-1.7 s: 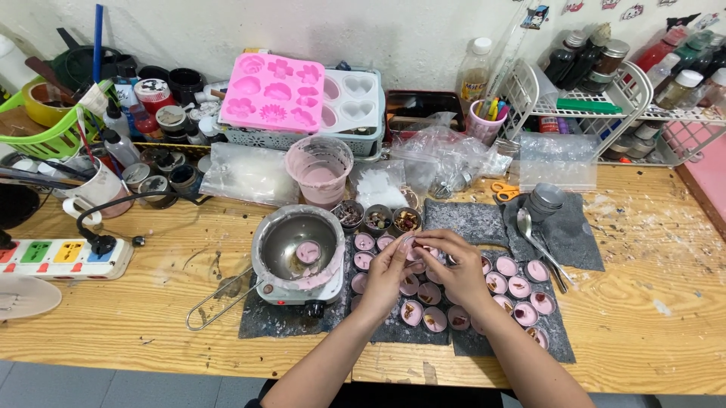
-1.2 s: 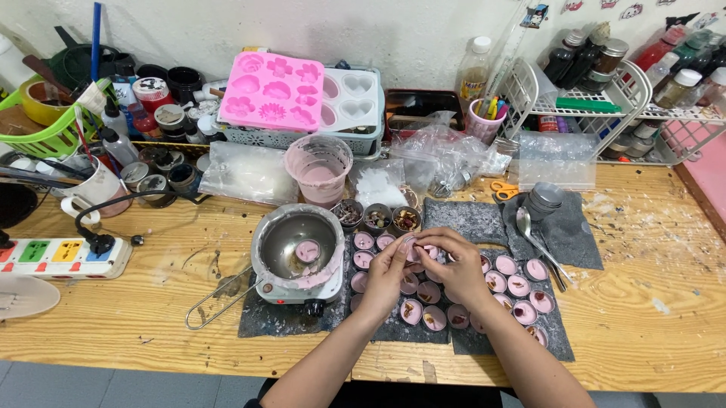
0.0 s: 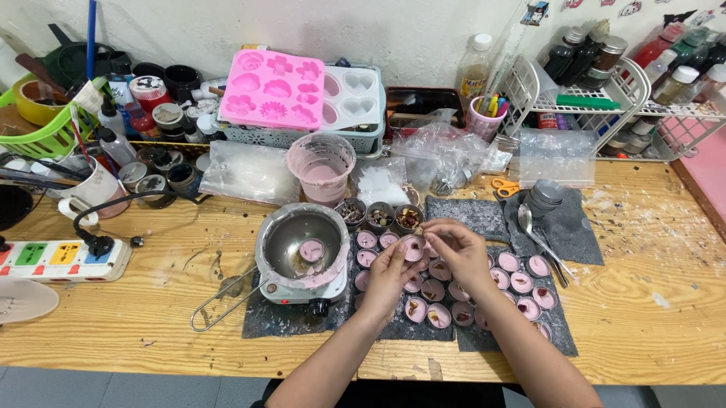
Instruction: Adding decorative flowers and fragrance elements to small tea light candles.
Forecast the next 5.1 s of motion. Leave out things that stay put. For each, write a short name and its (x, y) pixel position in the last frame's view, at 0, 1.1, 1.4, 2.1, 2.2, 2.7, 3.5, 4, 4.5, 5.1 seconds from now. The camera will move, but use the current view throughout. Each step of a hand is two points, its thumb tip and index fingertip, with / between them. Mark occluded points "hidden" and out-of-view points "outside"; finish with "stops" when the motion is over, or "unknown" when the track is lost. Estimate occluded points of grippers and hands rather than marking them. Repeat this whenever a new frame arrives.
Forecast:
pink tea light candle: (412, 248) (395, 241) (397, 242) (396, 241) (396, 242) (399, 238) (393, 242) (395, 250) (390, 290) (392, 284)
left hand: (400, 244)/(416, 240) (389, 242)/(400, 231) (389, 242)/(401, 231) (387, 242)/(396, 228) (387, 242)/(397, 229) (387, 242)/(395, 227) (385, 243)/(391, 231) (384, 250)/(391, 236) (388, 319)/(381, 301) (424, 329)/(405, 303)
right hand: (430, 238)/(426, 230) (400, 245)/(401, 233) (403, 241)/(401, 235) (406, 248)/(401, 232) (407, 249)/(402, 233) (403, 252)/(401, 241) (424, 216)/(420, 206) (406, 271)/(396, 236) (397, 306)/(397, 278) (427, 291)/(429, 281)

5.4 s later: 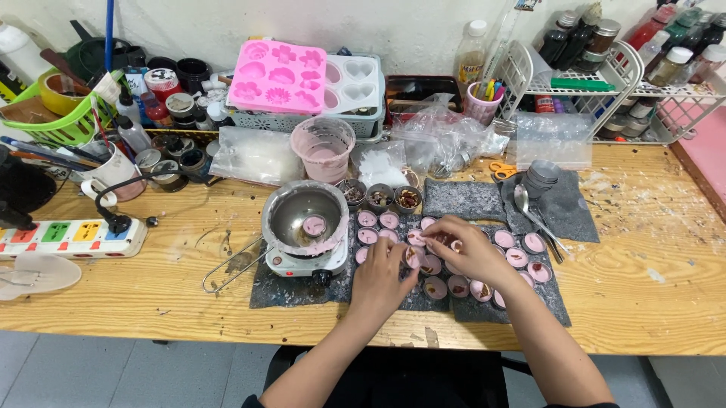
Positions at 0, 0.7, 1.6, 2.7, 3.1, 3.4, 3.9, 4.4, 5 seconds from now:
pink tea light candle with brown petals: (414, 257) (417, 214) (418, 219) (403, 226) (398, 263) (390, 280) hidden hidden (391, 277)
pink tea light candle with dried petal: (406, 256) (406, 256) (406, 256) (406, 256) (406, 256) (406, 256) (409, 257) (412, 250) (420, 227)
left hand: (416, 273)/(402, 250) (424, 226)/(412, 205) (422, 231)/(416, 208) (409, 238)/(398, 212) (399, 281)/(392, 254) (391, 296)/(389, 268) (413, 297)/(395, 254) (428, 284)/(402, 228) (418, 224)/(419, 209)
right hand: (429, 244)/(425, 236) (425, 217)/(423, 210) (425, 221)/(427, 207) (423, 192)/(417, 182) (431, 209)/(422, 202) (422, 267)/(418, 245) (415, 275)/(411, 243) (415, 266)/(416, 237) (420, 235)/(423, 207)

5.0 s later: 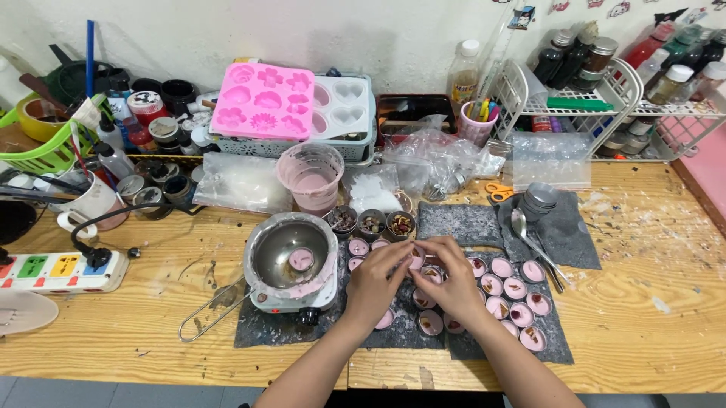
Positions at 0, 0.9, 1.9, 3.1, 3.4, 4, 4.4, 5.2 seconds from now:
pink tea light candle with dried petal: (414, 260) (417, 254) (415, 256) (415, 261) (419, 262) (416, 260) (405, 270) (403, 298)
left hand: (410, 262)/(411, 245) (421, 278)/(409, 238) (411, 269)/(409, 239) (417, 277)/(418, 247) (418, 277)/(421, 249) (417, 275)/(416, 246) (404, 282)/(404, 251) (402, 314)/(409, 284)
right hand: (413, 272)/(416, 242) (414, 269)/(419, 243) (413, 274)/(414, 247) (420, 265)/(421, 252) (423, 264)/(424, 253) (425, 261)/(423, 253) (442, 240)/(440, 235) (416, 254)/(414, 246)

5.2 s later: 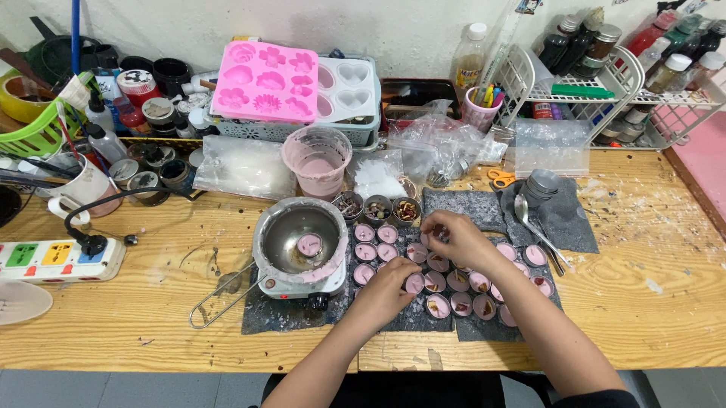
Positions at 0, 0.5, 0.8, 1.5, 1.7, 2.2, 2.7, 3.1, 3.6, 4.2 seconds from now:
pink tea light candle with dried petal: (414, 283) (413, 275) (413, 261) (413, 232) stops
pink tea light candle: (416, 252) (427, 243) (446, 230) (441, 232) (441, 235) (439, 236) (441, 232) (445, 230) (412, 252) (411, 249)
left hand: (413, 299)/(419, 270) (409, 290)/(414, 261) (421, 258)/(410, 241) (424, 233)/(425, 219) (430, 237)/(428, 227) (428, 238)/(423, 230) (412, 212)/(408, 207) (407, 213)/(404, 208) (401, 243)/(400, 232) (415, 263)/(409, 231)
right hand: (427, 240)/(424, 231) (424, 257)/(423, 237) (443, 241)/(448, 220) (439, 248)/(442, 219) (436, 249)/(440, 220) (432, 247)/(437, 222) (438, 243)/(444, 219) (441, 241)/(445, 215) (413, 264)/(420, 244) (429, 242)/(439, 218)

